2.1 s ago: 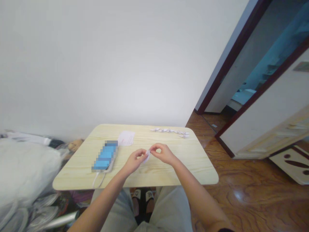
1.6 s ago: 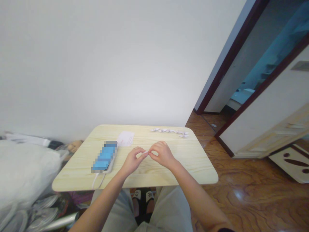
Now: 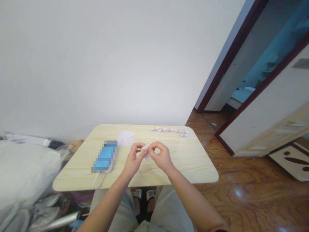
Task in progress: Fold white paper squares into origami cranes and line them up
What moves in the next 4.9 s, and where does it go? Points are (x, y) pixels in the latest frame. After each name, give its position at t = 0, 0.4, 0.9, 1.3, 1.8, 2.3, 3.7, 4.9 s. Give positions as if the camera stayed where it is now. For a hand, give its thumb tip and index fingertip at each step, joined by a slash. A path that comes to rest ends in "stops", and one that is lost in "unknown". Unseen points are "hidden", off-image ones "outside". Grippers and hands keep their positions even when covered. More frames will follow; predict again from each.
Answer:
white paper crane: (146, 152) (153, 173) (152, 170) (151, 160) (150, 154) (148, 149) (150, 148) (151, 148)
left hand: (145, 150)/(144, 150) (146, 158)/(145, 155) (150, 170)/(148, 169) (147, 158)/(147, 159) (145, 150)/(144, 152) (148, 152)/(144, 147) (147, 150)/(147, 154) (148, 148)/(147, 153)
right hand: (150, 149)/(149, 152) (154, 154)/(154, 154) (155, 169)/(154, 168) (154, 161)/(153, 163) (154, 155)/(154, 153) (151, 150)/(154, 150) (155, 146)/(155, 151) (155, 142)/(154, 143)

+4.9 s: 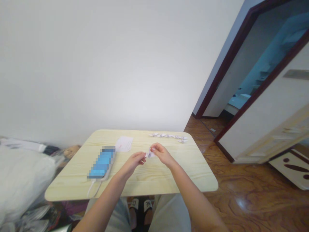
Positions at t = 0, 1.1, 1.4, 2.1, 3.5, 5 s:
white paper crane: (149, 154) (173, 143) (176, 139) stops
left hand: (146, 154)/(145, 159) (155, 151)/(155, 153) (149, 152)/(150, 153) (150, 153)/(151, 154) (148, 156)/(149, 155) (129, 148)/(129, 149)
right hand: (153, 149)/(152, 150) (175, 144)/(175, 145) (177, 140)/(177, 142) (176, 141)/(176, 142) (176, 139)/(178, 141) (158, 150)/(157, 151)

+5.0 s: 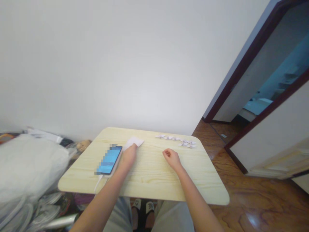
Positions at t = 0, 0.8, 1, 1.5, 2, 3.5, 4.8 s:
white paper square: (134, 144) (130, 143) (131, 145) (136, 145) (137, 144) (156, 152) (155, 153)
left hand: (135, 148)/(135, 149) (133, 143)/(134, 142) (136, 149)/(138, 147) (137, 153)/(138, 152) (138, 149)/(136, 151) (152, 156)/(153, 155) (151, 154)/(151, 153)
right hand: (164, 152)/(163, 154) (157, 154)/(157, 156) (157, 156)/(156, 158) (157, 158)/(156, 159) (157, 157)/(156, 159) (163, 152)/(163, 154) (158, 154)/(159, 152)

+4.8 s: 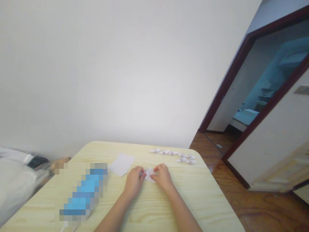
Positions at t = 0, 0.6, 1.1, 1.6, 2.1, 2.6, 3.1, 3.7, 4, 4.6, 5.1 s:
white paper square: (149, 174) (150, 170) (151, 169) (152, 167) (152, 168) (152, 169) (151, 171) (150, 167) stops
left hand: (144, 174)/(145, 174) (145, 171)/(145, 169) (145, 168)/(145, 169) (143, 166)/(142, 166) (143, 165)/(142, 167) (142, 164)/(141, 167) (146, 170)/(146, 164) (145, 169)/(144, 170) (146, 168)/(146, 170) (147, 169)/(145, 173) (147, 168)/(144, 173)
right hand: (153, 175)/(154, 171) (155, 167)/(154, 167) (157, 164)/(156, 166) (159, 164)/(158, 165) (159, 164)/(157, 165) (158, 164)/(157, 165) (155, 167)/(154, 168) (153, 169)/(155, 162) (155, 165)/(155, 167) (158, 162)/(158, 167) (163, 160)/(160, 165)

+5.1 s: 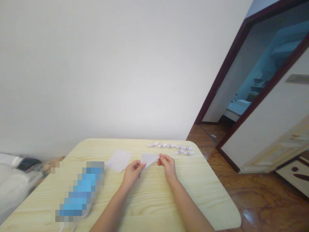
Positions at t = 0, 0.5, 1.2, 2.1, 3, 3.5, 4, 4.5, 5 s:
white paper square: (149, 159) (148, 159) (146, 160) (149, 156) (149, 153) (146, 153) (143, 158) (150, 166) (148, 168)
left hand: (145, 162)/(143, 168) (147, 164)/(144, 168) (146, 167)/(146, 169) (145, 161)/(146, 162) (141, 160)/(141, 161) (137, 158)/(138, 159) (141, 160)/(140, 158) (148, 165)/(147, 166) (146, 163)/(147, 162)
right hand: (161, 154)/(158, 159) (150, 161)/(152, 166) (159, 156)/(160, 161) (151, 160)/(152, 167) (154, 157)/(154, 161) (157, 156)/(154, 159) (145, 169)/(147, 170) (151, 163)/(151, 158) (153, 165)/(149, 166)

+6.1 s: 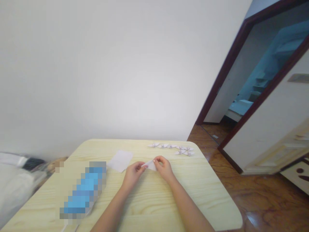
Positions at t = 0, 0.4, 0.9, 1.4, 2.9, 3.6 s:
white paper square: (151, 166) (151, 166) (149, 167) (150, 168) (144, 168) (144, 167)
left hand: (147, 166)/(147, 165) (146, 165)/(147, 166) (146, 164)/(146, 165) (146, 165)/(146, 166) (140, 161)/(140, 164) (141, 159)/(143, 158)
right hand: (155, 160)/(153, 161) (155, 160)/(153, 161) (153, 162)/(152, 163) (151, 164)/(150, 165) (152, 166)/(151, 168) (153, 162)/(151, 162)

